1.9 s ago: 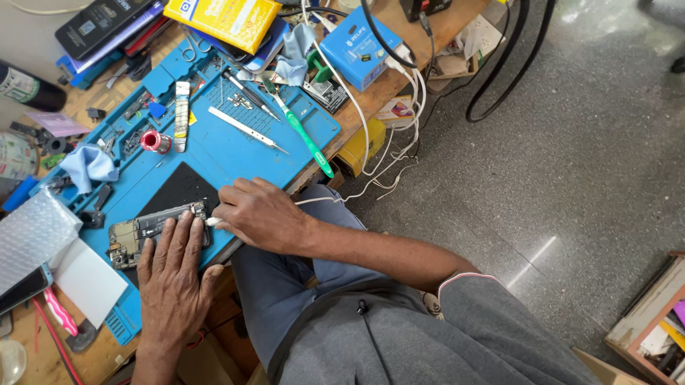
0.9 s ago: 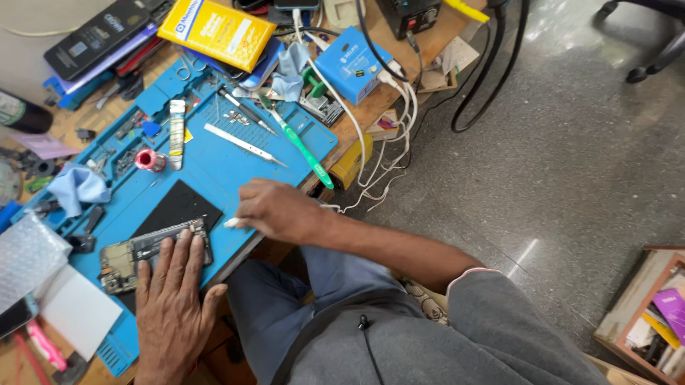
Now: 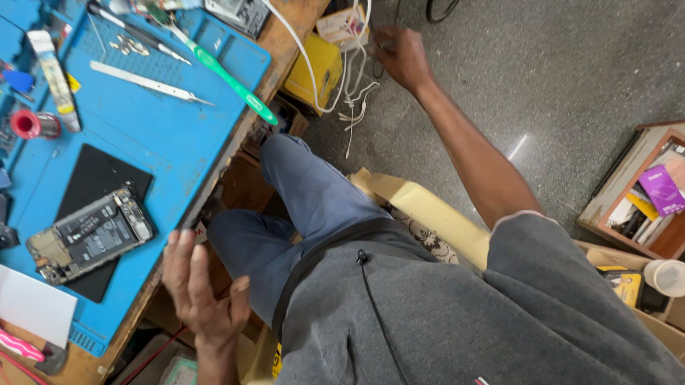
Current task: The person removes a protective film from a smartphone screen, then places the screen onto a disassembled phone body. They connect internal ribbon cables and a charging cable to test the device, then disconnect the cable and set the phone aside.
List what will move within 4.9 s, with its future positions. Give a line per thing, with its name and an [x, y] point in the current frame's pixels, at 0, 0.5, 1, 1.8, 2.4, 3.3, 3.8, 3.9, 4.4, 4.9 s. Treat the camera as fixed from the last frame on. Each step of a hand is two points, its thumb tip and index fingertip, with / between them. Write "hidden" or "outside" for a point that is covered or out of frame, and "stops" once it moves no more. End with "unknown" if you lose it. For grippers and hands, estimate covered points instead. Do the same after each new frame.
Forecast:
disassembled smartphone: [91, 236] [91, 236] [91, 236] [91, 236] [91, 236] [91, 236] [91, 236] [91, 236] [91, 236] [104, 222]
white multi-head charging cable: [358, 96] [362, 100] [385, 108] [354, 123] [400, 137] [362, 159] [306, 188] [298, 196] [202, 265] [101, 269]
left hand: [245, 275]/[199, 246] [258, 265]/[217, 240] [342, 189]/[322, 152] [259, 137]/[273, 144] [380, 195]/[368, 173] [340, 171]/[343, 155] [321, 168]/[324, 156] [321, 167]/[317, 155] [261, 226]/[251, 206] [171, 223]/[104, 180]
right hand: [364, 44]/[363, 28] [349, 96]/[348, 92] [372, 115]/[370, 121] [439, 134]/[428, 127] [415, 105]/[416, 74] [397, 124]/[403, 92] [354, 175]/[350, 165] [344, 187]/[340, 171] [289, 199]/[275, 192] [201, 186]/[197, 176]

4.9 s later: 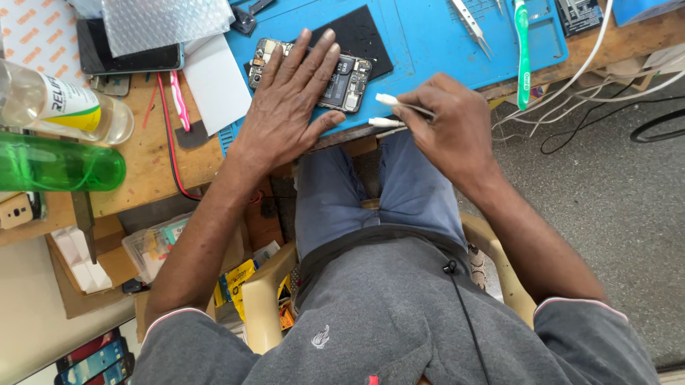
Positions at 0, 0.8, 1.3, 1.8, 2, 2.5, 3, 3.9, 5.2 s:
disassembled smartphone: [310, 75] [303, 70] [302, 68] [300, 69] [300, 68] [298, 64] [297, 60] [266, 58] [266, 65]
white multi-head charging cable: [412, 109] [350, 76] [345, 67] [360, 86] [348, 75] [348, 75] [329, 72] [397, 100] [397, 100]
left hand: [349, 117]/[337, 46] [339, 106]/[333, 47] [337, 107]/[333, 47] [339, 121]/[342, 63] [339, 123]/[342, 84] [346, 121]/[346, 83] [284, 102]/[267, 34] [275, 97]/[250, 39] [255, 99]/[260, 56]
right hand: [397, 109]/[402, 100] [383, 99]/[387, 88] [380, 98]/[379, 87] [394, 81]/[389, 61] [406, 73]/[396, 58] [375, 91]/[366, 69] [351, 112]/[358, 72] [300, 128]/[301, 63] [273, 133]/[272, 75]

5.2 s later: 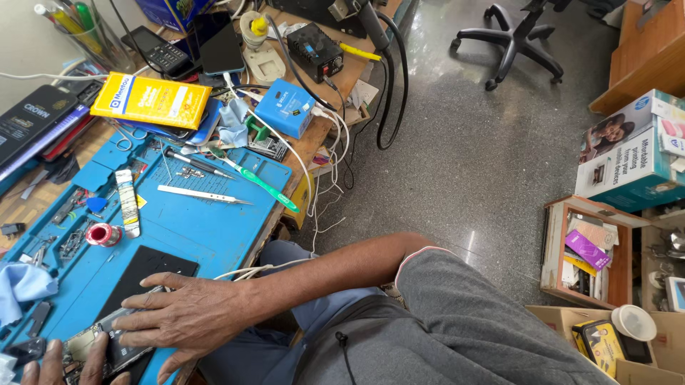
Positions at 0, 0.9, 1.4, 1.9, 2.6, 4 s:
disassembled smartphone: [112, 337] [126, 329] [126, 329] [126, 329] [126, 329] [113, 321]
right hand: [166, 378]/[125, 337] [210, 302]/[182, 264] [214, 284]/[190, 246] [213, 284]/[189, 246] [586, 64]/[578, 26] [159, 310]/[130, 293]

